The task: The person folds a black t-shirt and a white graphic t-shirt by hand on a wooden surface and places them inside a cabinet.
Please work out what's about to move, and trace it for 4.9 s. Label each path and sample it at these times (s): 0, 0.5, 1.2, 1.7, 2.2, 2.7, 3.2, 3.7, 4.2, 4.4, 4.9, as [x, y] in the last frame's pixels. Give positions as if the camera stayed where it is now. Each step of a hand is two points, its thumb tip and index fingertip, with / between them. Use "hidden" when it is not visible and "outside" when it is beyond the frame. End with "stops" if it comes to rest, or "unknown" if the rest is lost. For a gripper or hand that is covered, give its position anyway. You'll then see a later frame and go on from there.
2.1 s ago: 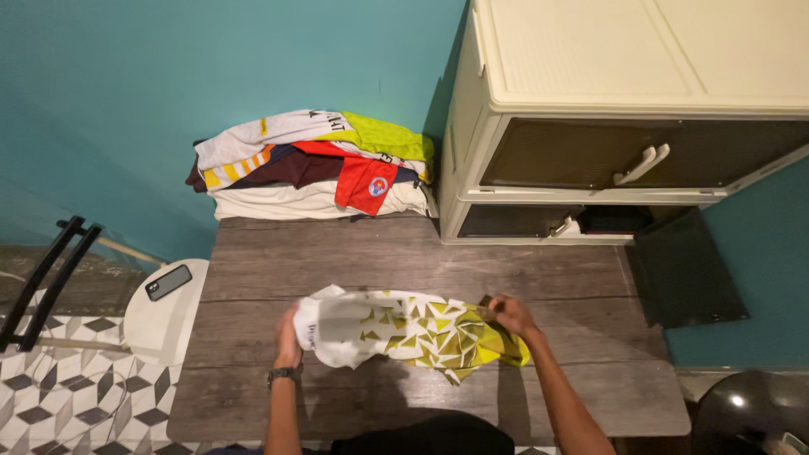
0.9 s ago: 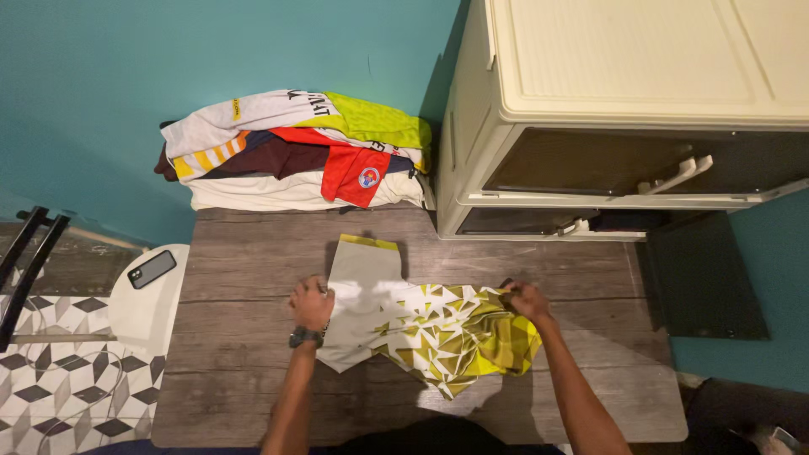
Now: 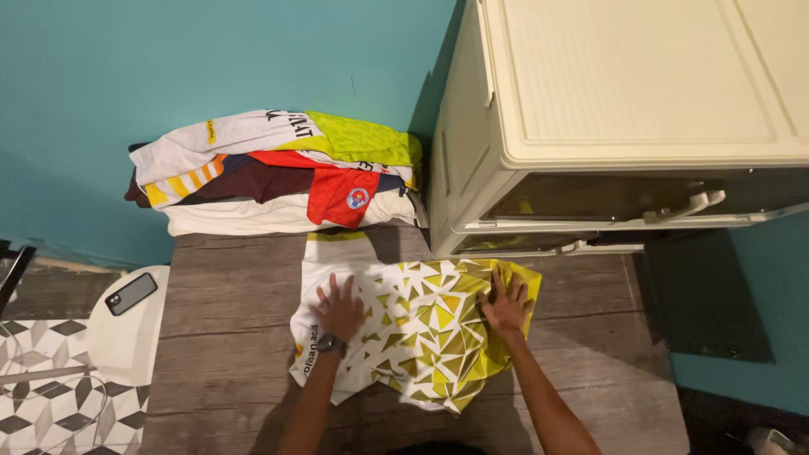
white and yellow graphic t-shirt: [411, 324] [405, 323] [408, 333] [412, 339] [413, 344] [415, 353] [404, 359] [403, 375] [405, 374] [403, 377] [406, 349]
left hand: [362, 303]/[349, 278] [313, 353]/[297, 340] [306, 384]/[305, 385] [326, 404]/[319, 409] [318, 393]/[325, 390] [309, 406]/[323, 398] [263, 420]/[253, 407] [260, 431]/[263, 414] [339, 358]/[339, 333] [349, 341]/[347, 315] [335, 297]/[327, 273]
right hand: [477, 293]/[496, 269] [512, 334]/[521, 334] [508, 331]/[525, 321] [497, 376]/[529, 371] [508, 366]/[510, 374] [524, 375]/[508, 370] [532, 382]/[525, 375] [532, 407]/[541, 413] [510, 322]/[521, 304] [505, 310]/[520, 293] [500, 284]/[513, 261]

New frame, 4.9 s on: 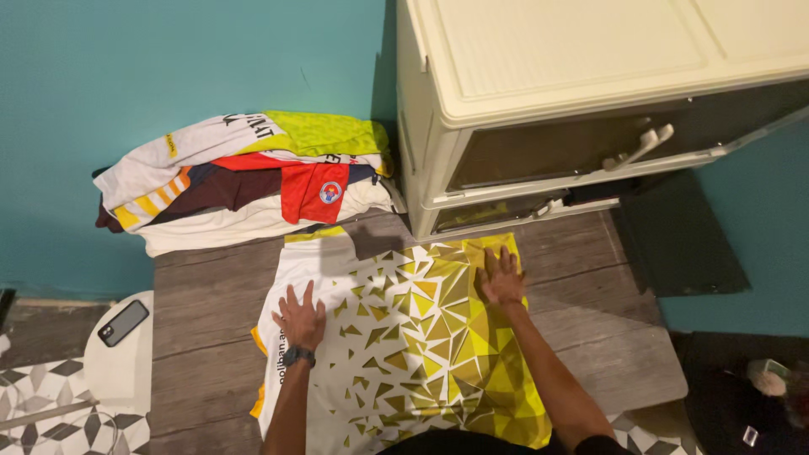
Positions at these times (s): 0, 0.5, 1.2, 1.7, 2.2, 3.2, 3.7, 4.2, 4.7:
white and yellow graphic t-shirt: [397, 346] [393, 353] [399, 360] [394, 353] [384, 362] [409, 361] [409, 360] [412, 366] [408, 375]
left hand: [320, 304]/[310, 282] [326, 315]/[313, 290] [327, 406]/[313, 384] [394, 430]/[390, 399] [365, 425]/[361, 404] outside/[299, 451] outside outside [277, 418]/[263, 422]
right hand: [480, 270]/[490, 247] [468, 283]/[480, 257] [501, 364]/[528, 343] [504, 386]/[515, 370] [469, 390]/[477, 360] [543, 386]/[549, 397] [550, 393]/[552, 398] [551, 401]/[571, 384] [467, 431]/[467, 397]

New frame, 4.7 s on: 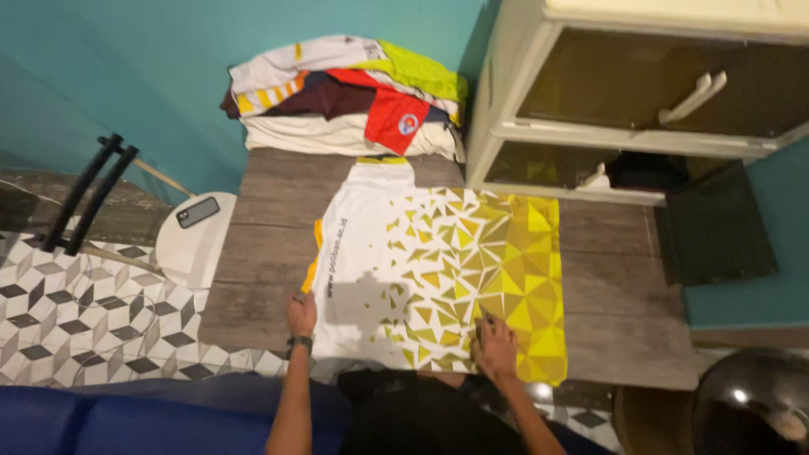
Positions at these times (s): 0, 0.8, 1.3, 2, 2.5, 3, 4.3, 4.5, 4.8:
white and yellow graphic t-shirt: [434, 281] [425, 269] [423, 253] [417, 273] [427, 274] stops
left hand: [312, 284]/[299, 285] [311, 275]/[297, 269] [307, 271]/[297, 259] [363, 287]/[361, 264] [394, 294]/[391, 272] [364, 321]/[361, 298] [306, 336]/[304, 343] [302, 336]/[305, 340] [310, 342]/[305, 342]
right hand: [474, 341]/[481, 313] [360, 272]/[346, 257] [339, 267]/[317, 251] [386, 305]/[378, 278] [420, 314]/[424, 291] [462, 335]/[473, 312] [549, 363]/[554, 361] [555, 364]/[569, 359] [544, 373]/[561, 359]

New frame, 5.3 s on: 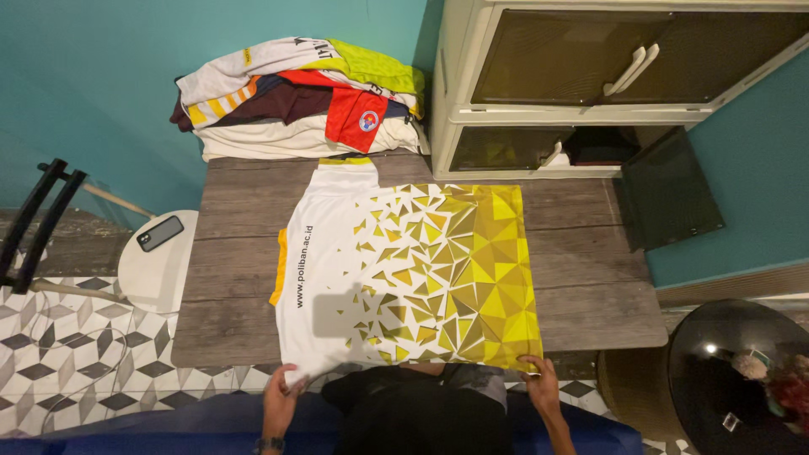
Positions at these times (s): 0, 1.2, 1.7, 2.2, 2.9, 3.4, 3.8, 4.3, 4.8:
white and yellow graphic t-shirt: [406, 276] [396, 257] [396, 254] stops
left hand: [303, 373]/[294, 361] [302, 284]/[288, 267] [295, 262]/[291, 247] [292, 257]/[287, 257] [294, 254]/[293, 250] [291, 264]/[287, 258] [284, 283]/[275, 278] [277, 300]/[271, 290] [269, 299]/[267, 293]
right hand: [518, 368]/[518, 348] [503, 270]/[503, 269] [503, 272]/[508, 272] [510, 268]/[510, 272] [504, 262]/[507, 260] [504, 271]/[505, 270] [516, 283]/[526, 277] [510, 291]/[515, 290] [515, 293]/[520, 290]

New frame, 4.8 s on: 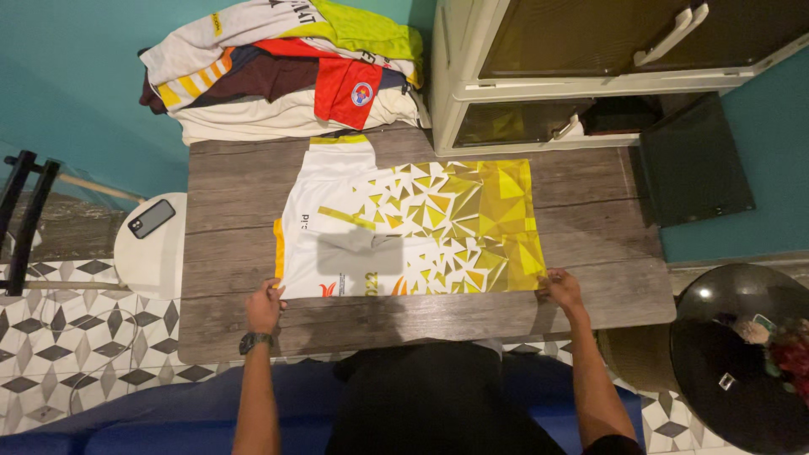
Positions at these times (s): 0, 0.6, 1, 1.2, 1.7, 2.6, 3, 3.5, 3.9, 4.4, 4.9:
white and yellow graphic t-shirt: [408, 230] [406, 232] [404, 235] [406, 236] [410, 244] [407, 243] [408, 245] [403, 241] [408, 245] stops
left hand: [279, 287]/[276, 279] [374, 298]/[370, 275] [340, 295]/[318, 273] [338, 301]/[317, 280] [313, 255]/[310, 243] [316, 218]/[317, 214] [313, 213]/[314, 209] [301, 264]/[304, 256] [295, 302]/[292, 285] [297, 293]/[293, 283] [315, 283]/[307, 283]
right hand: [534, 272]/[539, 268] [465, 288]/[480, 263] [486, 283]/[503, 259] [494, 282]/[508, 259] [418, 248]/[417, 239] [369, 223]/[368, 217] [367, 221]/[365, 211] [375, 274]/[369, 267] [371, 278]/[379, 275] [371, 278]/[376, 280] [371, 285]/[378, 287]

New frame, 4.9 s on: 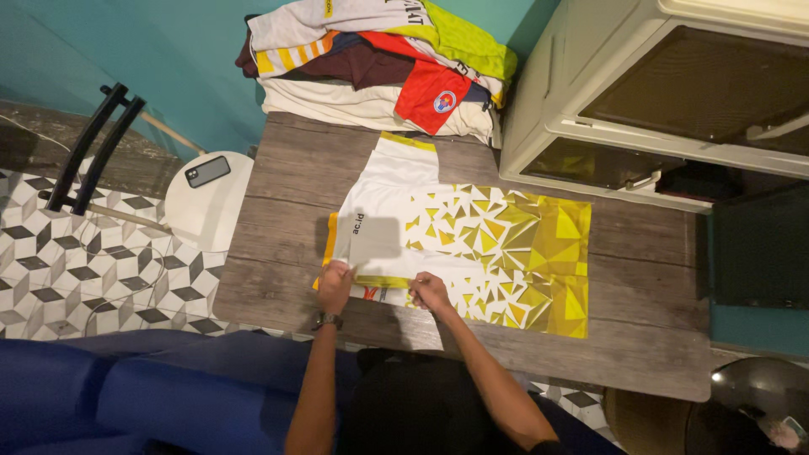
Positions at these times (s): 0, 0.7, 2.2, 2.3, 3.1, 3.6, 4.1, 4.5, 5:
left hand: [355, 266]/[346, 264] [329, 276]/[323, 277] [422, 253]/[421, 247] [424, 251]/[424, 244] [454, 271]/[457, 252] [380, 178]/[372, 159] [372, 164]/[364, 163] [367, 155]/[361, 156] [368, 163]/[360, 149]
right hand: [408, 281]/[414, 284] [425, 308]/[425, 304] [575, 277]/[570, 268] [573, 275]/[571, 268] [541, 288]/[551, 276] [558, 229]/[568, 203] [565, 204]/[565, 192] [563, 200]/[568, 196] [571, 213]/[575, 206]

